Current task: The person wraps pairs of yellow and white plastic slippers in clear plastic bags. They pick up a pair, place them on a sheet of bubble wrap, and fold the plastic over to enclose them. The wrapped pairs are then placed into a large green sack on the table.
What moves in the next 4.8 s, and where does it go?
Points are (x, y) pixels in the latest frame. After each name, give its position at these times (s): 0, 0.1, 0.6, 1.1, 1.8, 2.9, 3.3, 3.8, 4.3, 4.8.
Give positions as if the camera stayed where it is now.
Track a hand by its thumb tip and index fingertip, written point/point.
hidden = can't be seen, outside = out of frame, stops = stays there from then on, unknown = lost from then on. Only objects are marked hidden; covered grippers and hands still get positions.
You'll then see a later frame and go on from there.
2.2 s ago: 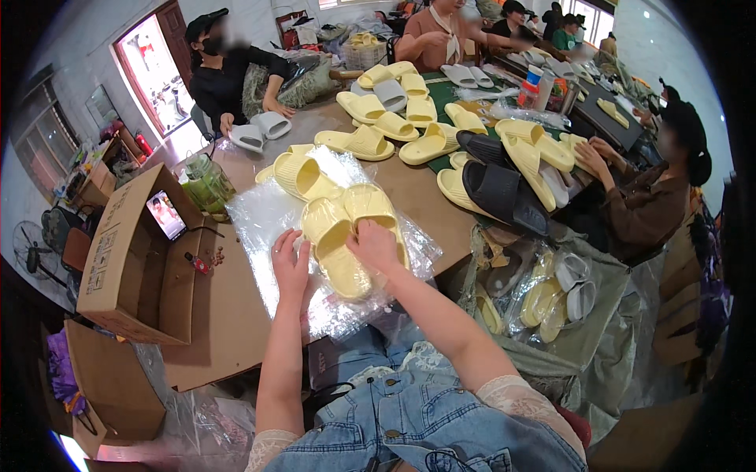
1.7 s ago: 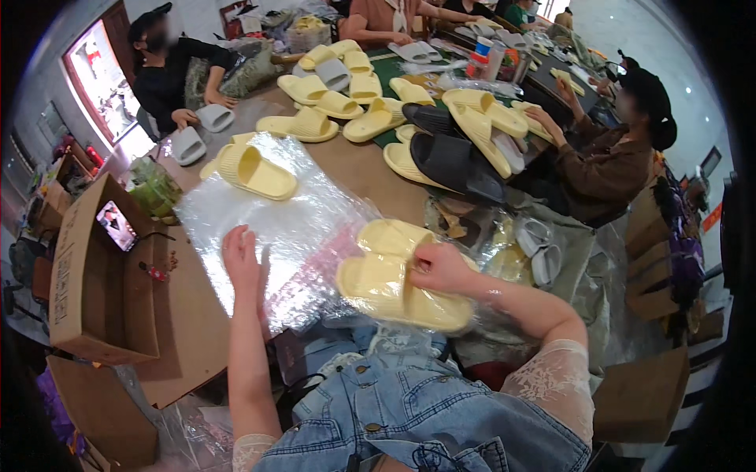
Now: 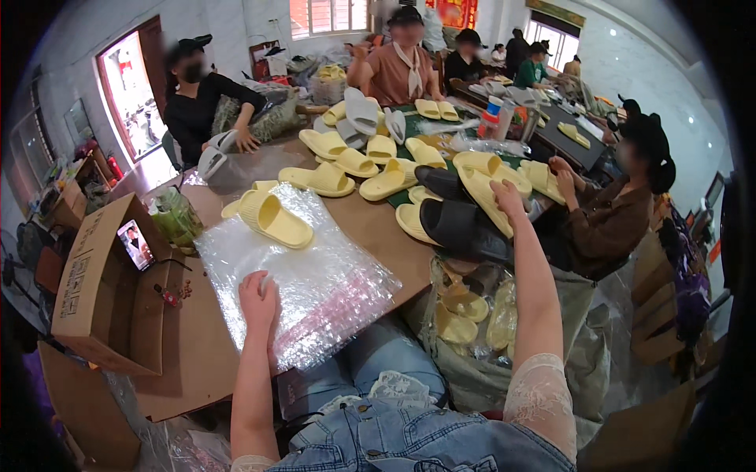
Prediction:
pair of yellow slippers: (490, 183) (481, 178) (477, 111) (317, 194) (287, 262) (308, 279) (307, 278) (372, 303) (396, 308) (401, 308)
left hand: (270, 285)/(265, 274) (265, 288)/(260, 277) (269, 286)/(264, 276) (270, 287)/(264, 276) (258, 281)/(255, 273) (267, 277)/(258, 266) (265, 278)/(259, 269) (289, 294)/(278, 282) (320, 322)/(296, 289) (300, 322)/(292, 303)
right hand: (491, 185)/(499, 180) (477, 183)/(485, 176) (490, 106)/(492, 94) (326, 171)/(326, 156) (299, 249)/(304, 235) (303, 273)/(323, 273) (306, 268)/(324, 275) (385, 296)/(394, 308) (408, 301)/(407, 305) (412, 304)/(412, 308)

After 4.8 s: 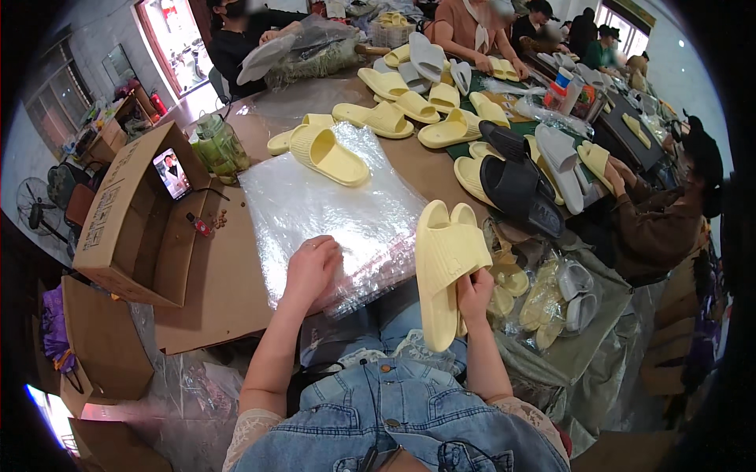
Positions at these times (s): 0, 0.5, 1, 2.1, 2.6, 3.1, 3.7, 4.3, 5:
pair of yellow slippers: (450, 267) (460, 266) (445, 266) (417, 291) (406, 293) (415, 322) (420, 292) (387, 295) (348, 203)
clear plastic bag: (331, 222) (339, 222) (337, 217) (336, 223) (350, 219) (366, 222) (352, 228) (362, 250) (358, 226)
left hand: (340, 263)/(335, 241) (354, 256)/(349, 248) (331, 236)/(332, 234) (359, 257)/(356, 248) (368, 277)/(369, 267) (365, 241)/(372, 242) (366, 247)/(367, 238) (418, 292)/(423, 282) (408, 317)/(418, 300)
right hand: (460, 265)/(458, 269) (470, 265)/(465, 256) (456, 264)/(452, 260) (429, 303)/(425, 286) (419, 303)/(414, 288) (433, 322)/(421, 308) (433, 300)/(438, 287) (396, 298)/(402, 290) (342, 196)/(359, 208)

